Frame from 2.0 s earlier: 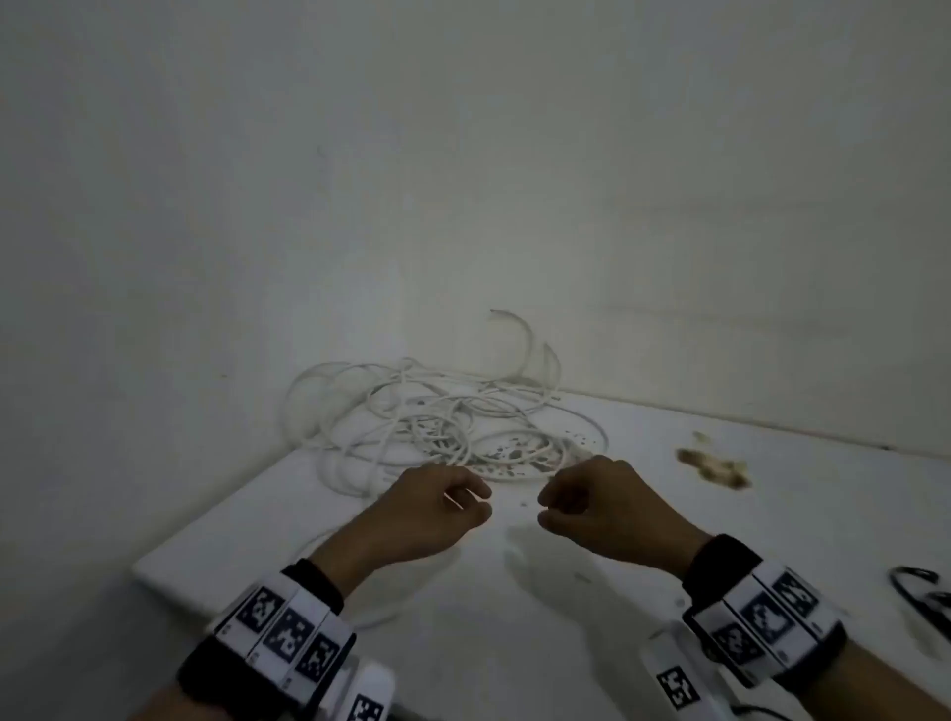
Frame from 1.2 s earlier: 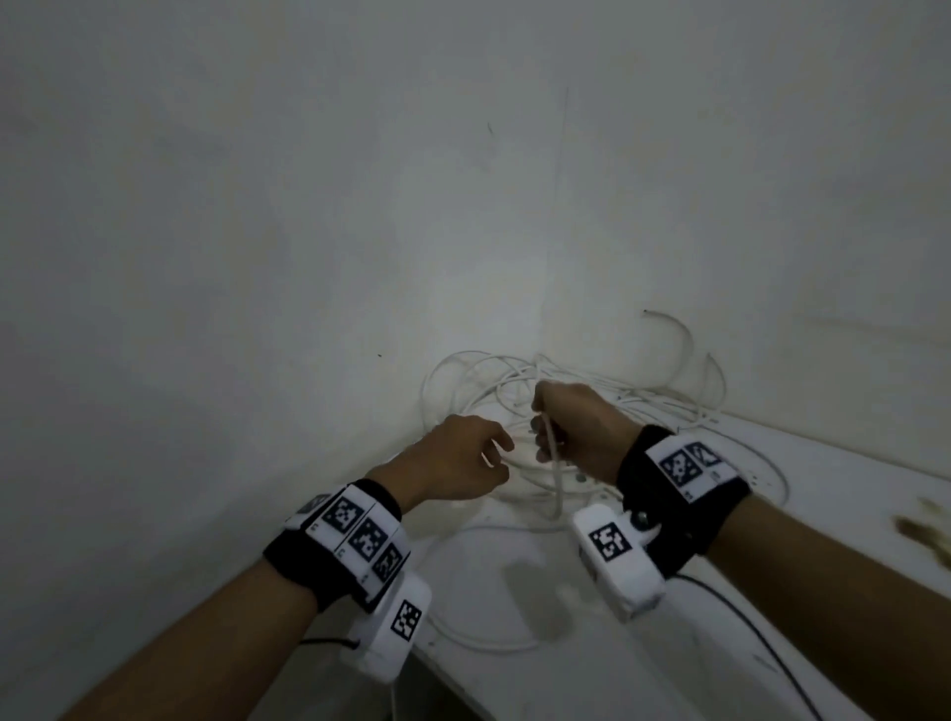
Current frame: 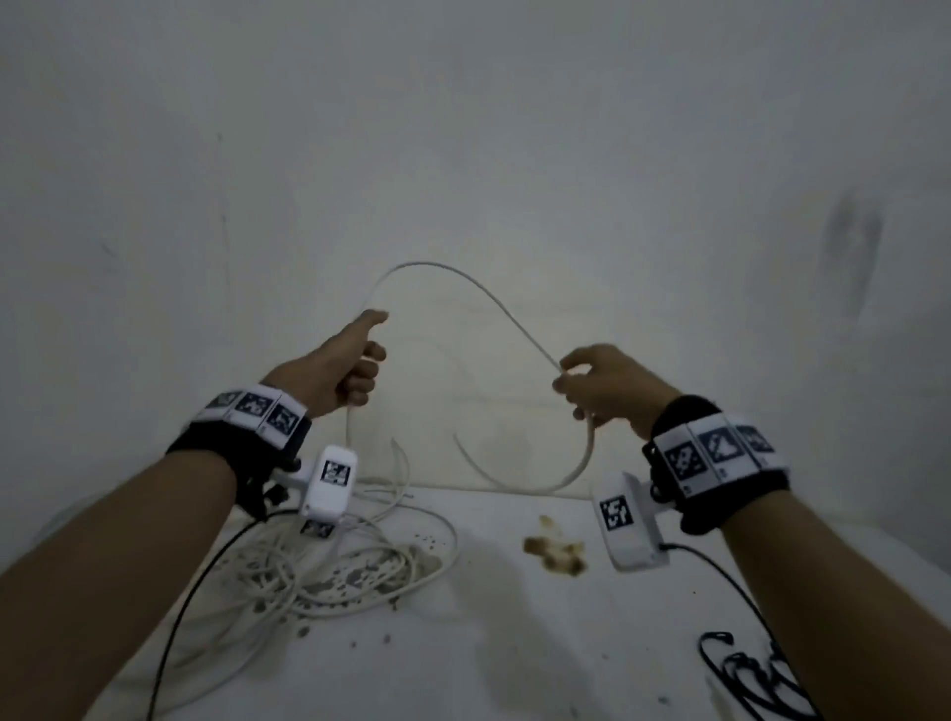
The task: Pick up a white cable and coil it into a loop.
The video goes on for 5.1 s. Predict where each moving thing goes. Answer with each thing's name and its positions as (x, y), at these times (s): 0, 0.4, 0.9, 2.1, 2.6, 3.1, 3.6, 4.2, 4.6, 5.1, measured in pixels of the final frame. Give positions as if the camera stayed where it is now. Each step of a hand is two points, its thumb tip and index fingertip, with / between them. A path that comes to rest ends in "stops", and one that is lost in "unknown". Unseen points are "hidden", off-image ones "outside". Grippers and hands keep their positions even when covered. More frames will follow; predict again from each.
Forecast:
white cable: (458, 272) (468, 489) (441, 358) (488, 465) (454, 516) (503, 489) (496, 468) (472, 469) (481, 489) (493, 510)
left hand: (389, 315)/(369, 353) (454, 415)/(444, 425) (342, 447)/(303, 471) (401, 405)/(420, 395) (455, 448)/(478, 452) (493, 462)/(477, 495) (461, 428)/(425, 464) (440, 428)/(415, 466) (459, 425)/(432, 468) (494, 438)/(456, 470)
right hand: (556, 381)/(562, 373) (436, 417)/(432, 370) (470, 354)/(473, 381) (499, 489)/(509, 501) (462, 532)/(457, 517) (498, 468)/(518, 479) (510, 461)/(524, 470) (500, 478)/(486, 476) (476, 485)/(488, 478) (523, 461)/(536, 463)

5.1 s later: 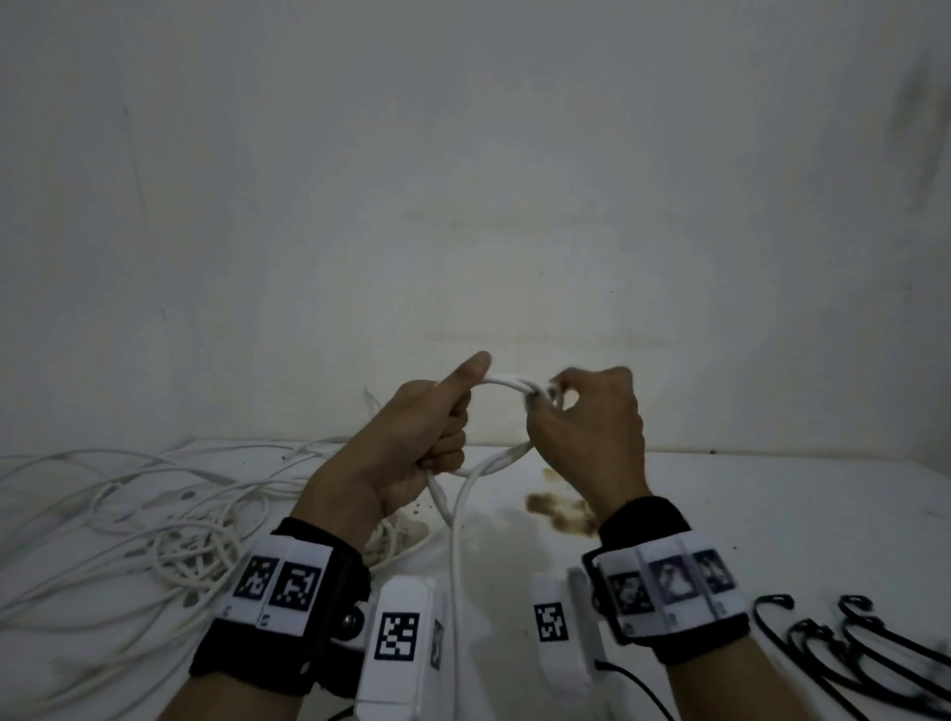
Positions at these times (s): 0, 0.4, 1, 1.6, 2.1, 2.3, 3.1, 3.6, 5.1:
white cable: (498, 453) (474, 428) (420, 387) (411, 380) (461, 456) (462, 489) (494, 472) (495, 455) (479, 419)
left hand: (492, 359)/(441, 406) (448, 377)/(447, 413) (361, 370)/(342, 406) (322, 382)/(321, 385) (356, 394)/(361, 394) (369, 398)/(376, 400) (482, 433)/(498, 456) (464, 395)/(442, 447) (432, 361)/(419, 409)
right hand: (530, 394)/(548, 397) (525, 385)/(568, 415) (540, 365)/(589, 386) (563, 474)/(514, 460) (493, 440)/(494, 471) (474, 431)/(480, 475) (498, 388)/(498, 450) (526, 407)/(577, 434) (477, 409)/(476, 424)

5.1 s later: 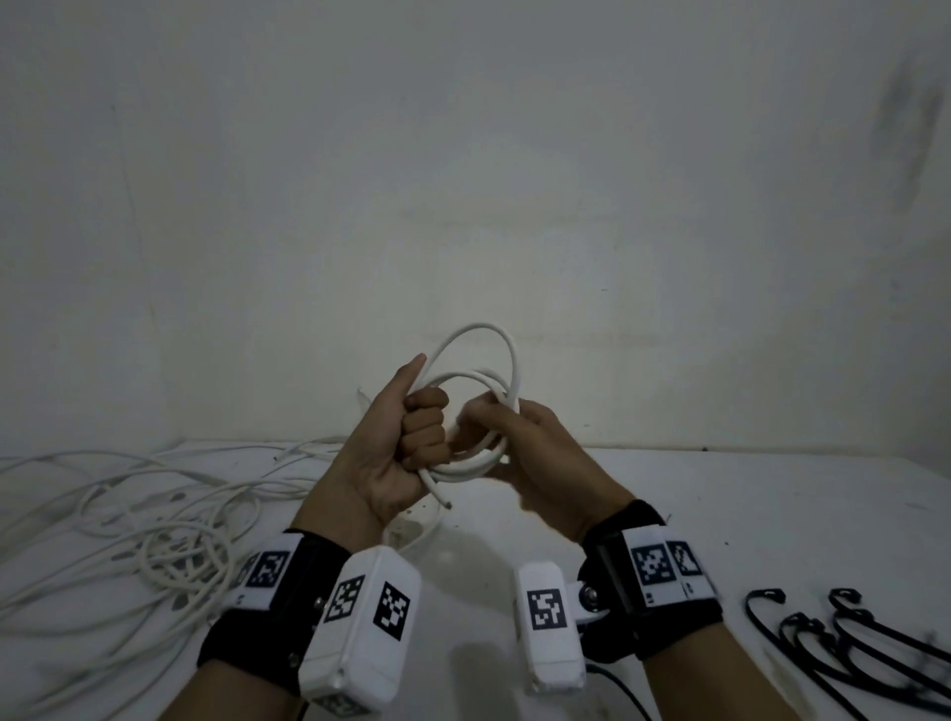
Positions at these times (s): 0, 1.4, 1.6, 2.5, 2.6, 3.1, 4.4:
white cable: (471, 416) (420, 428) (423, 427) (442, 436) (455, 450) (464, 521) (467, 452)
left hand: (424, 359)/(410, 406) (364, 393)/(347, 404) (361, 389)/(349, 398) (441, 391)/(454, 417) (435, 382)/(461, 425) (436, 366)/(461, 460) (440, 353)/(444, 422)
right hand: (468, 406)/(468, 421) (513, 435)/(488, 453) (481, 475)/(478, 472) (434, 449)/(466, 456) (439, 444)/(483, 439) (455, 431)/(468, 445) (495, 387)/(489, 414)

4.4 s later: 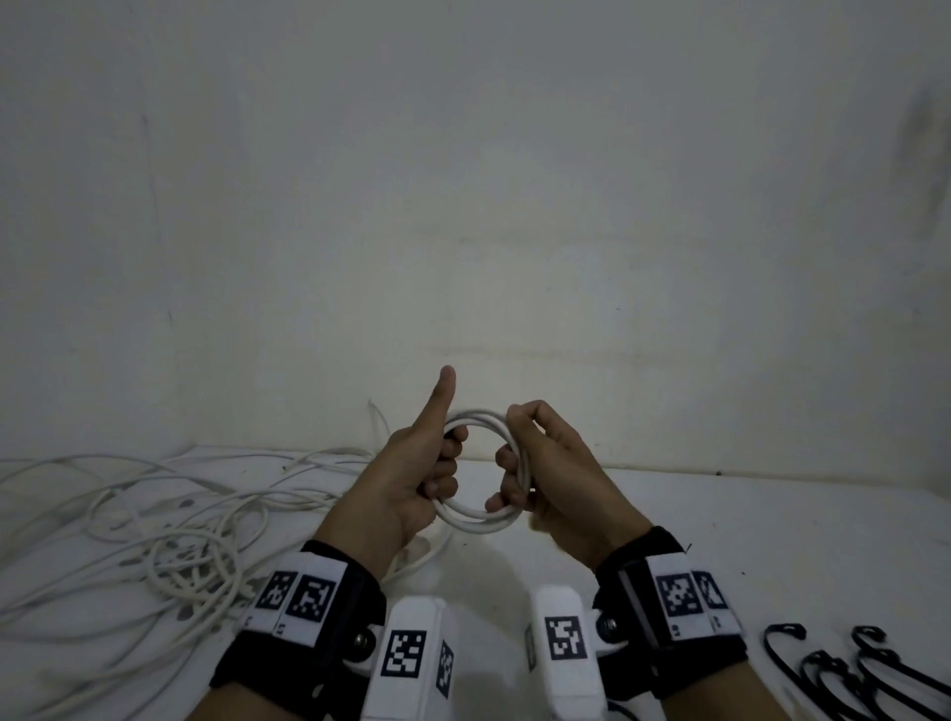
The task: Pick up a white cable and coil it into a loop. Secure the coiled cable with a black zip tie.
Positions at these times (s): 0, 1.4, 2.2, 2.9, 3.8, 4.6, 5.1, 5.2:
white cable: (481, 470) (511, 493) (526, 506) (727, 593) (838, 611) (529, 501) (482, 471) (486, 473)
black zip tie: hidden hidden hidden hidden outside (583, 425) (539, 425) (538, 432)
left hand: (457, 368)/(459, 438) (504, 398)/(483, 451) (522, 424)/(500, 471) (694, 512)/(681, 545) (807, 533)/(804, 566) (508, 434)/(486, 472) (460, 410)/(444, 447) (462, 413)/(453, 451)
right hand: (511, 404)/(505, 432) (529, 409)/(539, 442) (562, 407)/(533, 469) (848, 591)/(880, 644) (937, 558)/(936, 574) (576, 447)/(568, 460) (526, 457)/(522, 449) (525, 463)/(520, 459)

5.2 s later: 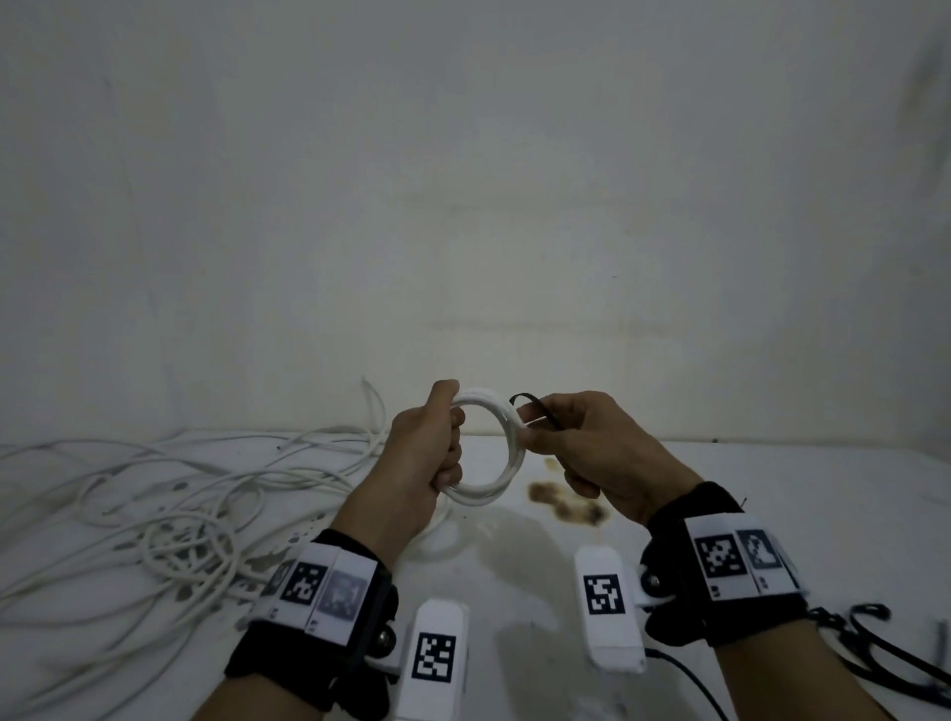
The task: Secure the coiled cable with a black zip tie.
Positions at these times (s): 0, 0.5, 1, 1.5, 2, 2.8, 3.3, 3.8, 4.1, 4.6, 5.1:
white cable: (484, 446) (491, 446) (492, 447) (500, 452) (509, 451) (513, 461) (506, 456) (483, 465) (480, 464) (477, 471) (481, 483)
black zip tie: (536, 403) (544, 405) (547, 411) (539, 411) (530, 388) (583, 380) (568, 374) (526, 394) (501, 417) (486, 409) (501, 412)
left hand: (458, 386)/(451, 424) (459, 386)/(453, 422) (467, 385)/(467, 421) (482, 380)/(478, 430) (490, 367)/(467, 427) (509, 371)/(490, 430) (483, 361)/(478, 421) (461, 407)/(456, 440) (461, 408)/(452, 437) (471, 409)/(466, 425) (494, 416)/(507, 426)
right hand: (524, 434)/(519, 431) (539, 413)/(521, 428) (531, 446)/(524, 433) (525, 427)/(536, 430) (492, 414)/(508, 432) (537, 363)/(568, 414) (535, 361)/(550, 411) (523, 373)/(503, 371) (477, 442)/(486, 433) (469, 433)/(475, 433) (516, 394)/(507, 380)

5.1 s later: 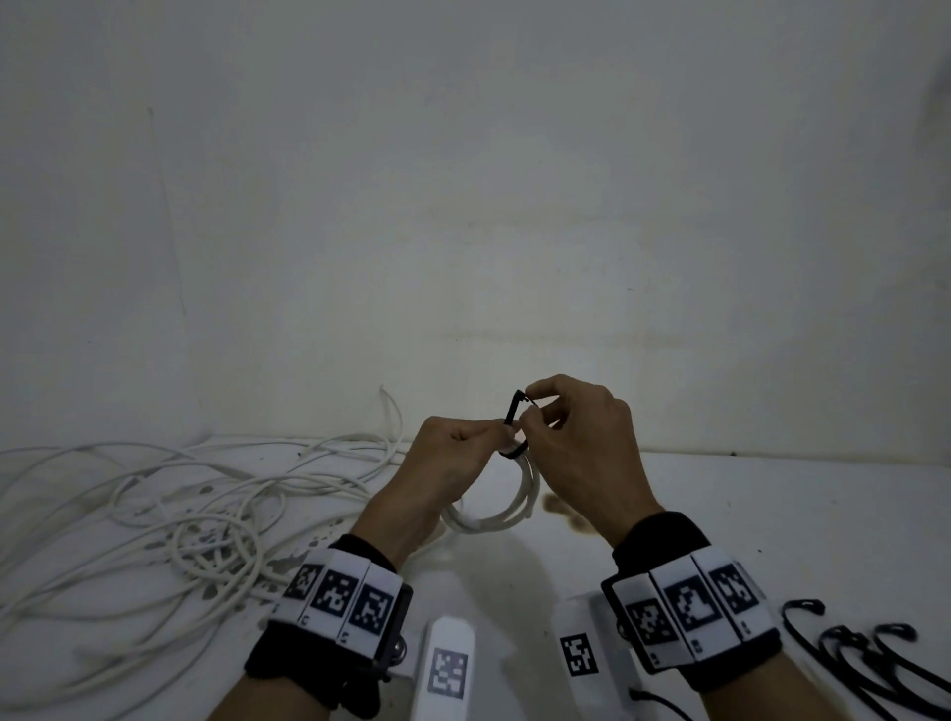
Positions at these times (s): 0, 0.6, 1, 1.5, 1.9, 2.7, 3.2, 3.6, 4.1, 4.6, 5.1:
white cable: (495, 491) (488, 493) (484, 492) (489, 490) (499, 475) (523, 507) (493, 489) (508, 482) (515, 487) (494, 472) (525, 475)
black zip tie: (516, 421) (516, 428) (510, 420) (515, 416) (517, 417) (553, 423) (487, 433) (533, 401) (549, 405) (503, 389) (520, 391)
left hand: (509, 425)/(521, 435) (505, 432)/(520, 443) (499, 417)/(512, 430) (502, 405)/(516, 429) (503, 403)/(517, 436) (532, 435)/(542, 461) (485, 415)/(477, 440) (498, 402)/(509, 428) (513, 411)/(506, 453) (473, 396)/(463, 431) (482, 421)/(505, 438)
right hand: (530, 403)/(521, 390) (532, 412)/(514, 399) (490, 440)/(496, 386) (491, 443)/(502, 396) (489, 441)/(506, 402) (589, 377)/(575, 377) (508, 410)/(495, 416) (572, 362)/(562, 362) (597, 362)/(587, 359) (505, 399)/(517, 360) (566, 465)/(569, 464)

